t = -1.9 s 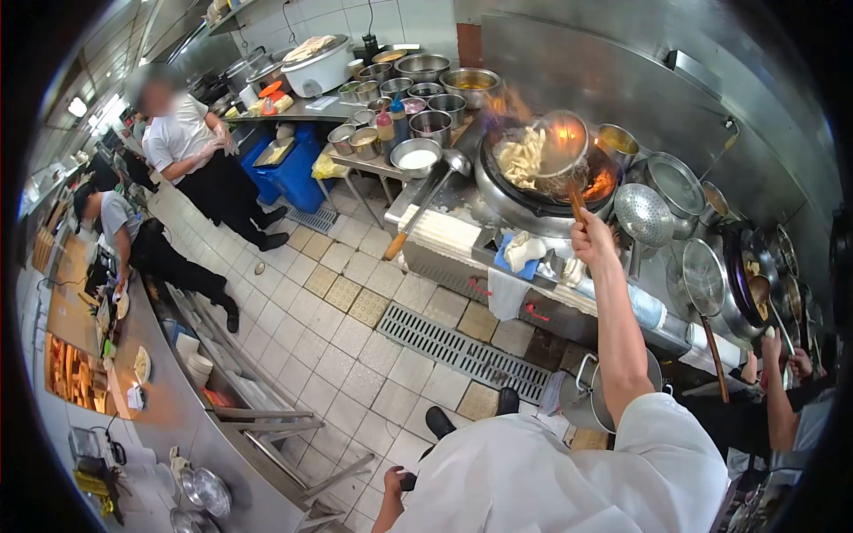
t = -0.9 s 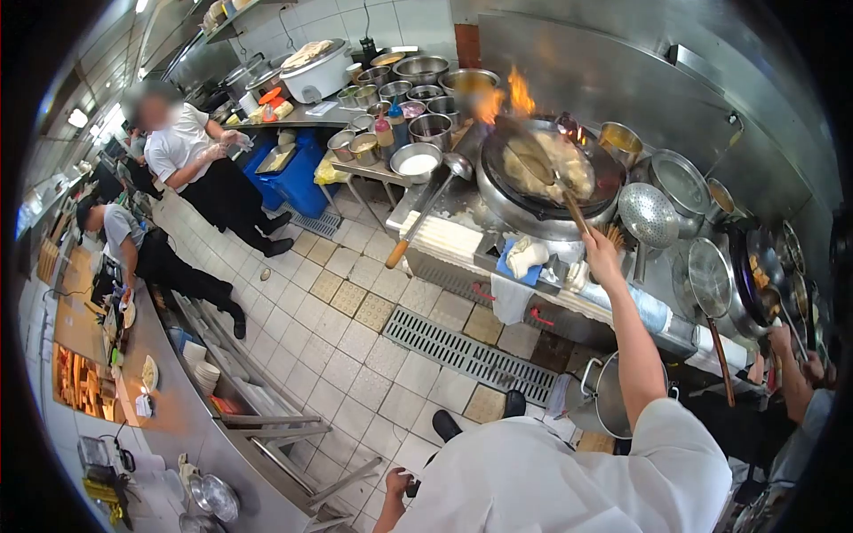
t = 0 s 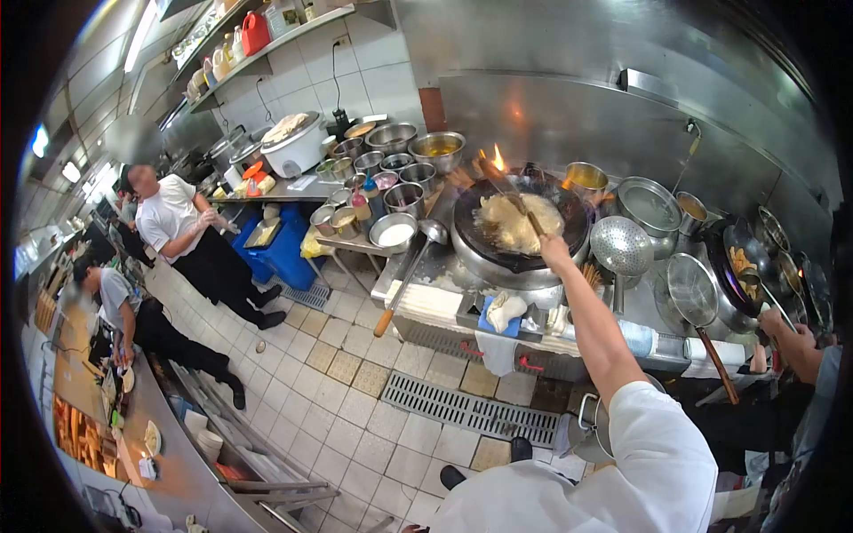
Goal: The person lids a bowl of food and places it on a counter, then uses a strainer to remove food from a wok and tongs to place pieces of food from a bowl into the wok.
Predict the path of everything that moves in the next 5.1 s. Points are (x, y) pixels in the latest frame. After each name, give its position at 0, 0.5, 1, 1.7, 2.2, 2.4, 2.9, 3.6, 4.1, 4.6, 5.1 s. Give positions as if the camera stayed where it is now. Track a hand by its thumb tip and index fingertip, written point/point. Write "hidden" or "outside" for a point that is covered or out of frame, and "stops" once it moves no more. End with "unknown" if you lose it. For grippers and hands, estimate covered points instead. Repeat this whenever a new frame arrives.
wire mesh strainer with wooden handle: (504, 189) (545, 200) (565, 219) (496, 194) (491, 212) (499, 205) (534, 201) (520, 208) (508, 193) (535, 205) (566, 195)
batch of golden fried food strips: (520, 221) (519, 223) (514, 223) (502, 223) (500, 229) (489, 221) (509, 228) (490, 218) (507, 229) stops
right hand: (542, 230)/(543, 232) (575, 265)/(576, 264) (584, 265)/(578, 270) (546, 262)/(546, 254) (553, 268)/(552, 261) (554, 260)/(551, 255) (575, 246)/(570, 253) (558, 249)/(558, 263) (566, 266)/(562, 261) (579, 262)/(576, 260) (592, 255)/(587, 262)

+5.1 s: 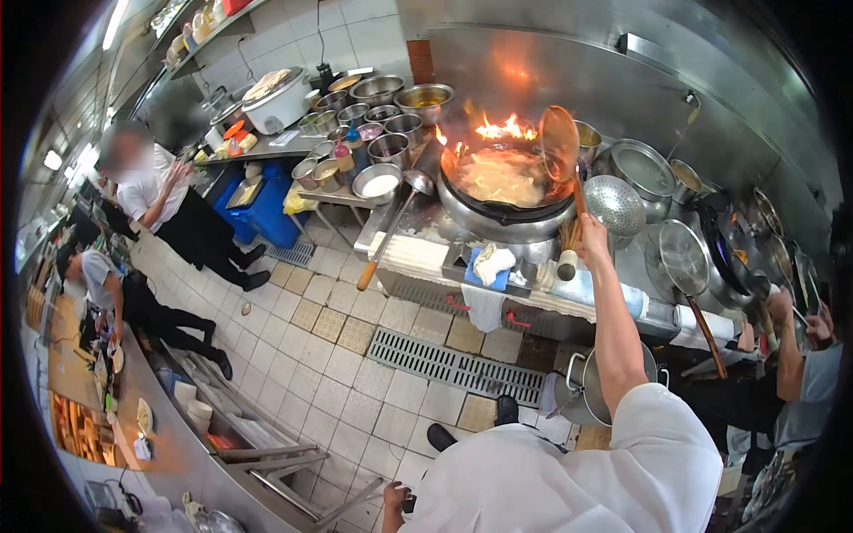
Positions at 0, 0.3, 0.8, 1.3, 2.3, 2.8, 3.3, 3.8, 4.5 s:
wire mesh strainer with wooden handle: (560, 147) (523, 171) (510, 128) (503, 152) (581, 114) (519, 153) (494, 129) (556, 151) (502, 130)
batch of golden fried food strips: (503, 179) (495, 175) (488, 175) (490, 176) (507, 168) (487, 164) (498, 174) (498, 174) (487, 166)
left hand: (410, 487)/(400, 478) (414, 489)/(406, 481) (414, 487)/(407, 480) (431, 433)/(430, 432) (536, 347)/(526, 326) (446, 439)/(429, 426) (416, 470)/(405, 466) (406, 454)/(395, 452) (409, 469)/(399, 465)
right hand: (585, 210)/(579, 217) (549, 215)/(545, 228) (554, 211)/(548, 207) (553, 210)/(554, 209) (622, 204)/(627, 187) (560, 203)/(559, 206) (563, 197)/(563, 183) (598, 193)/(596, 200) (552, 191)/(547, 191)

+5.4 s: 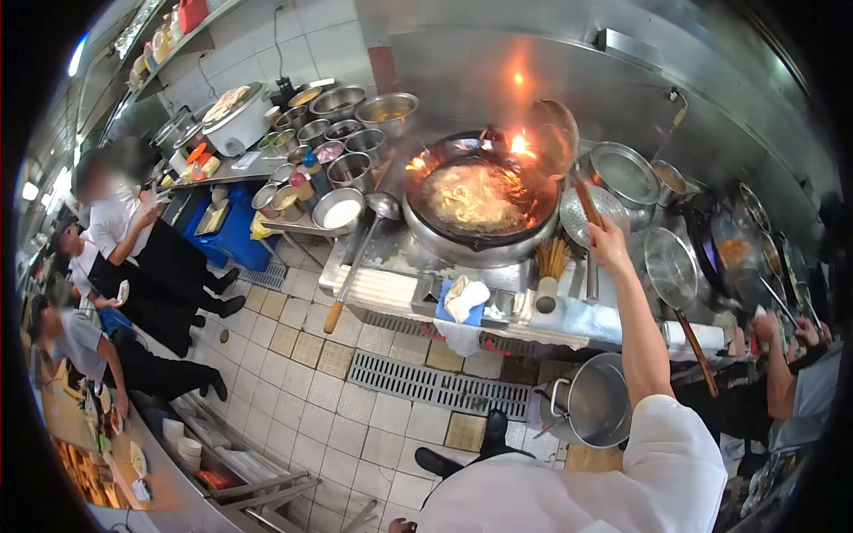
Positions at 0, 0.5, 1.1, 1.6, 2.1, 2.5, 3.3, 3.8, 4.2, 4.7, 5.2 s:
wire mesh strainer with wooden handle: (556, 140) (486, 190) (494, 180) (579, 174) (637, 208) (556, 169) (477, 188) (592, 170) (667, 205) (679, 204) (667, 248)
perforated steel skimmer: (592, 216) (592, 216) (592, 216) (592, 216) (592, 216) (592, 216) (592, 216) (592, 216) (592, 216) (592, 216) (620, 225)
batch of golden fried food strips: (472, 196) (457, 191) (460, 177) (542, 154) (598, 225) (598, 225) (598, 225) (598, 225) (598, 225) (598, 225) (627, 217)
left hand: (409, 516)/(398, 507) (390, 496)/(377, 488) (393, 511)/(385, 503) (388, 495)/(384, 486) (395, 487)/(390, 481) (401, 488)/(395, 481) (417, 476)/(407, 466) (420, 474)/(416, 464) (553, 356)/(555, 341) (602, 279)/(600, 278) (564, 287)/(570, 281)
right hand: (589, 222)/(587, 214) (521, 241)/(520, 247) (527, 237)/(525, 249) (606, 279)/(600, 286) (635, 291)/(648, 274) (582, 238)/(581, 228) (515, 245)/(517, 251) (625, 286)/(620, 278) (662, 305)/(675, 286) (666, 309)/(681, 291) (570, 392)/(601, 384)

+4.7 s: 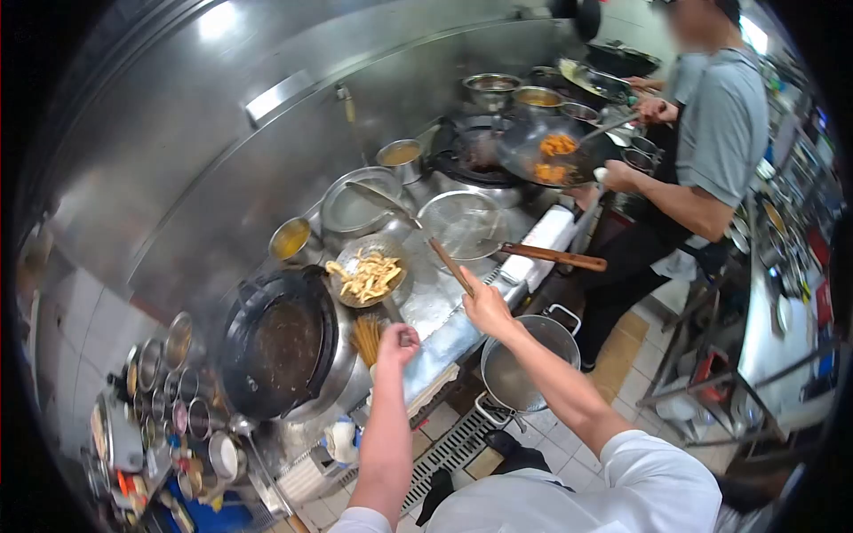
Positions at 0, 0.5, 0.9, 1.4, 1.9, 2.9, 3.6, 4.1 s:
wire mesh strainer with wooden handle: (386, 207) (412, 262) (481, 364) outside hidden hidden (502, 412) (362, 293)
perforated steel skimmer: (369, 270) (373, 268) (437, 342) outside hidden hidden (354, 324) (335, 313)
batch of golden fried food strips: (365, 276) (362, 268) (432, 379) outside hidden hidden hidden hidden
left hand: (407, 320)/(404, 322) (373, 381)/(373, 370) (395, 470)/(400, 460) outside unknown
right hand: (469, 293)/(466, 263) (454, 452)/(468, 426) (469, 521)/(483, 512) outside unknown

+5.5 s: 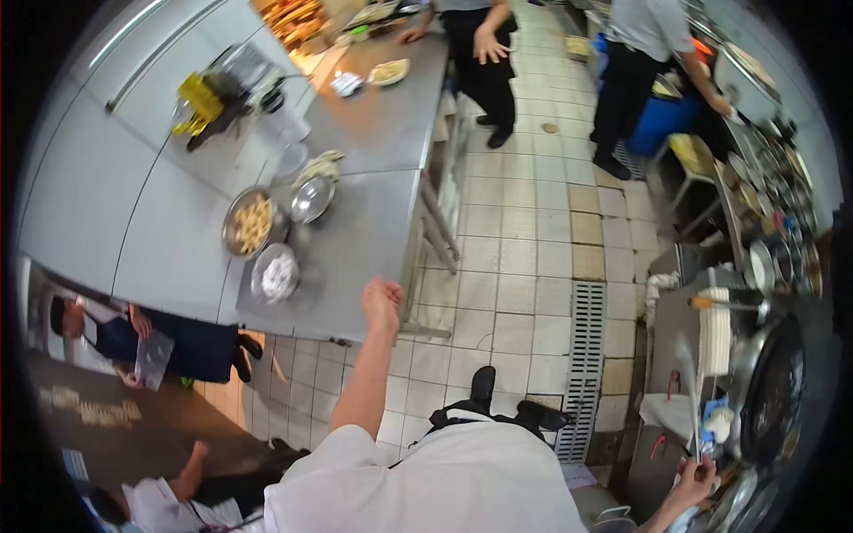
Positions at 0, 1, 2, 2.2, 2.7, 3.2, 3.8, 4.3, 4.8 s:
small steel bowl of flour-coated food: (276, 274) (565, 269) (763, 355) (762, 356) (775, 368) (792, 365) (794, 355) (794, 365) (799, 372)
long metal tongs: (692, 400) (625, 339) (791, 428) (803, 414) (798, 412) hidden hidden hidden hidden
left hand: (375, 274)/(383, 278) (533, 291)/(533, 290) (744, 355)/(744, 353) (743, 354)/(743, 353) (760, 363)/(760, 361) (780, 360)/(779, 359) (780, 353)/(779, 352) (781, 363)/(780, 362) (786, 370)/(784, 369)
right hand: (693, 458)/(703, 453) (654, 406)/(666, 382) (785, 451)/(786, 450) (792, 450)/(796, 447) unknown

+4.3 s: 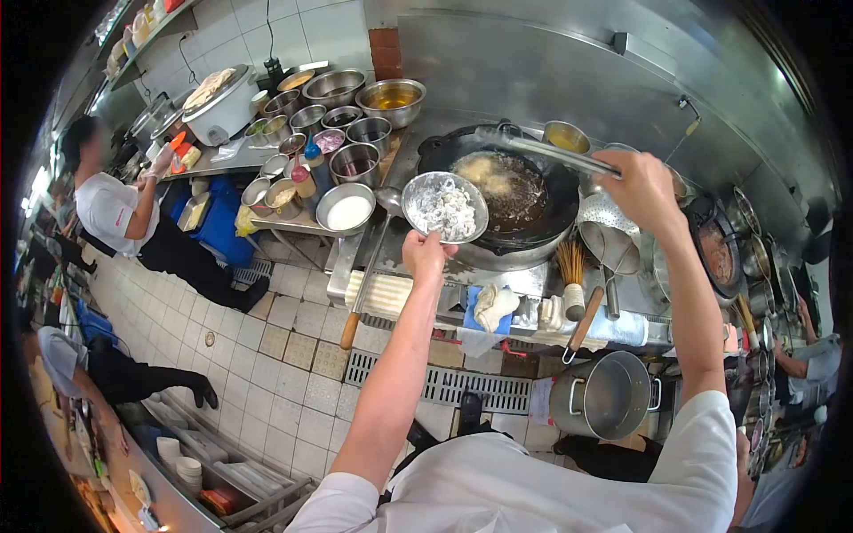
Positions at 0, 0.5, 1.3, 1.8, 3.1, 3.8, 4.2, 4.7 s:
long metal tongs: (553, 152) (563, 153) (560, 149) (527, 203) (549, 125) (511, 218) (539, 129) (540, 159)
right hand: (604, 175)/(603, 154) (617, 174)/(615, 157) (588, 170)/(593, 163) (581, 212)/(576, 199) (595, 152)/(600, 139) (565, 223)/(560, 199) (592, 154)/(594, 140) (584, 184)/(586, 168)

